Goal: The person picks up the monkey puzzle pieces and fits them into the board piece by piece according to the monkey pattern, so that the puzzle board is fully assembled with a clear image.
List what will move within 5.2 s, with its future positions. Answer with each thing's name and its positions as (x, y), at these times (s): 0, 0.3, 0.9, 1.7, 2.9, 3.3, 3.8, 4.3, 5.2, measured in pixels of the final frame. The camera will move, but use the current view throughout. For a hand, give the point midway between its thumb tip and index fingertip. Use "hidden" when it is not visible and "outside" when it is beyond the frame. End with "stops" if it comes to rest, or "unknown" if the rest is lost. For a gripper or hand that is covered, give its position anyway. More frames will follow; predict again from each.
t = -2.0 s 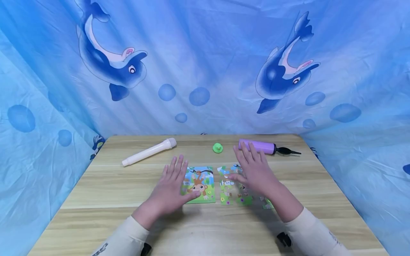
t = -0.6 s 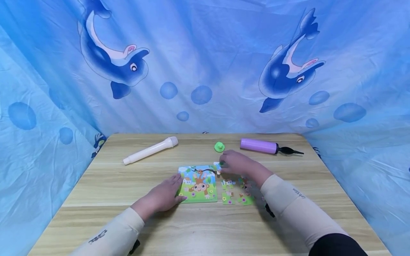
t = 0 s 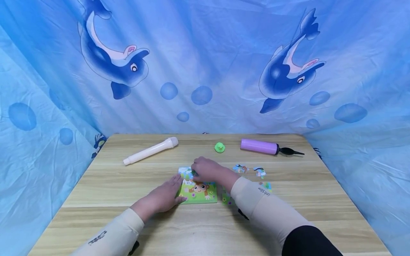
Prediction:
puzzle piece with branch and monkey tail: (240, 169) (240, 169) (240, 169) hidden (229, 167) (213, 171) (200, 175) (197, 171) (197, 171)
right hand: (190, 178) (185, 178) (184, 176) (221, 163) (225, 164) (205, 170) (193, 171) (191, 175) (207, 164)

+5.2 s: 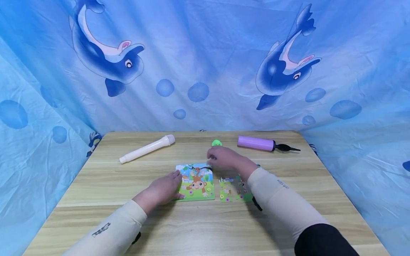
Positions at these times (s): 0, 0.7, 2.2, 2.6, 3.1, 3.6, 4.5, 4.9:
puzzle piece with dark branch and sky: hidden (255, 165) (219, 162) (204, 168) (203, 168) (204, 168) stops
right hand: (204, 162) (250, 169) (216, 166) (201, 171) (197, 173) (197, 175) (224, 182) (221, 176)

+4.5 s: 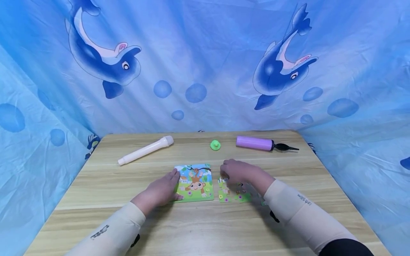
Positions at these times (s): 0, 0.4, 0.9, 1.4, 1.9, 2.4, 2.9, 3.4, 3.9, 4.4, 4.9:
puzzle piece with little white house: (224, 180) (220, 178) (197, 175) (183, 181) stops
puzzle piece with monkey face: (240, 179) (240, 179) (240, 179) (240, 179) (240, 179) (240, 179) (240, 179) (239, 180) (232, 176) (221, 175) (210, 180)
right hand: (222, 183) (219, 176) (195, 174) (181, 179) (180, 180) (180, 179) (202, 173) (231, 179) (227, 179) (215, 172) (201, 174)

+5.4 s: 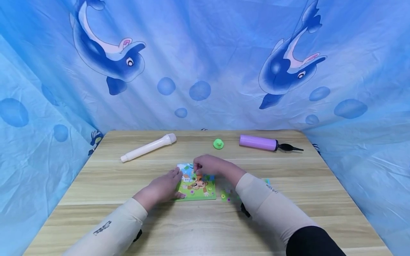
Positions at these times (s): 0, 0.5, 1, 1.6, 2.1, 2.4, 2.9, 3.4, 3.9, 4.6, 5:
puzzle piece with monkey eye and tree: (264, 183) (264, 183) (264, 183) (264, 183) (264, 183) (262, 183) (250, 181) (225, 177) (206, 181) stops
right hand: (192, 174) (190, 184) (190, 184) (206, 172) (248, 175) (259, 187) (247, 181) (221, 174) (200, 176) (198, 182) (197, 181)

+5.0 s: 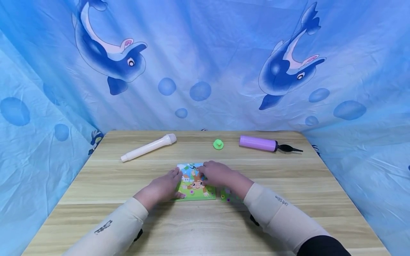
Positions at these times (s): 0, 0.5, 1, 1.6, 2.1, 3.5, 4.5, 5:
green puzzle piece with flowers: (227, 196) (227, 196) (227, 196) (225, 194) (215, 193) (183, 192) stops
right hand: (196, 181) (196, 181) (209, 184) (224, 199) (211, 188) (184, 199) (221, 190) (236, 197)

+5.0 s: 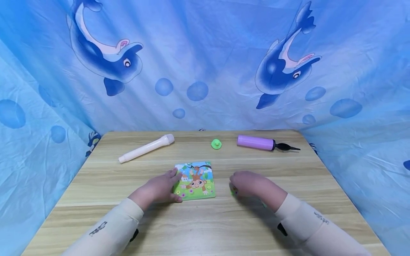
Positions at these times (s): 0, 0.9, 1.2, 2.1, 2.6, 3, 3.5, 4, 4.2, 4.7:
green puzzle piece with monkey chin: (236, 191) (197, 189) (193, 191) stops
green puzzle piece with monkey hand: (265, 195) (265, 195) (265, 195) (265, 195) (264, 195) (263, 196) (250, 195) (241, 196) (234, 193) (208, 189)
right hand: (234, 197) (194, 190) (187, 192) (187, 194) (216, 188) (255, 197) (248, 196) (233, 194) (228, 193) (203, 185)

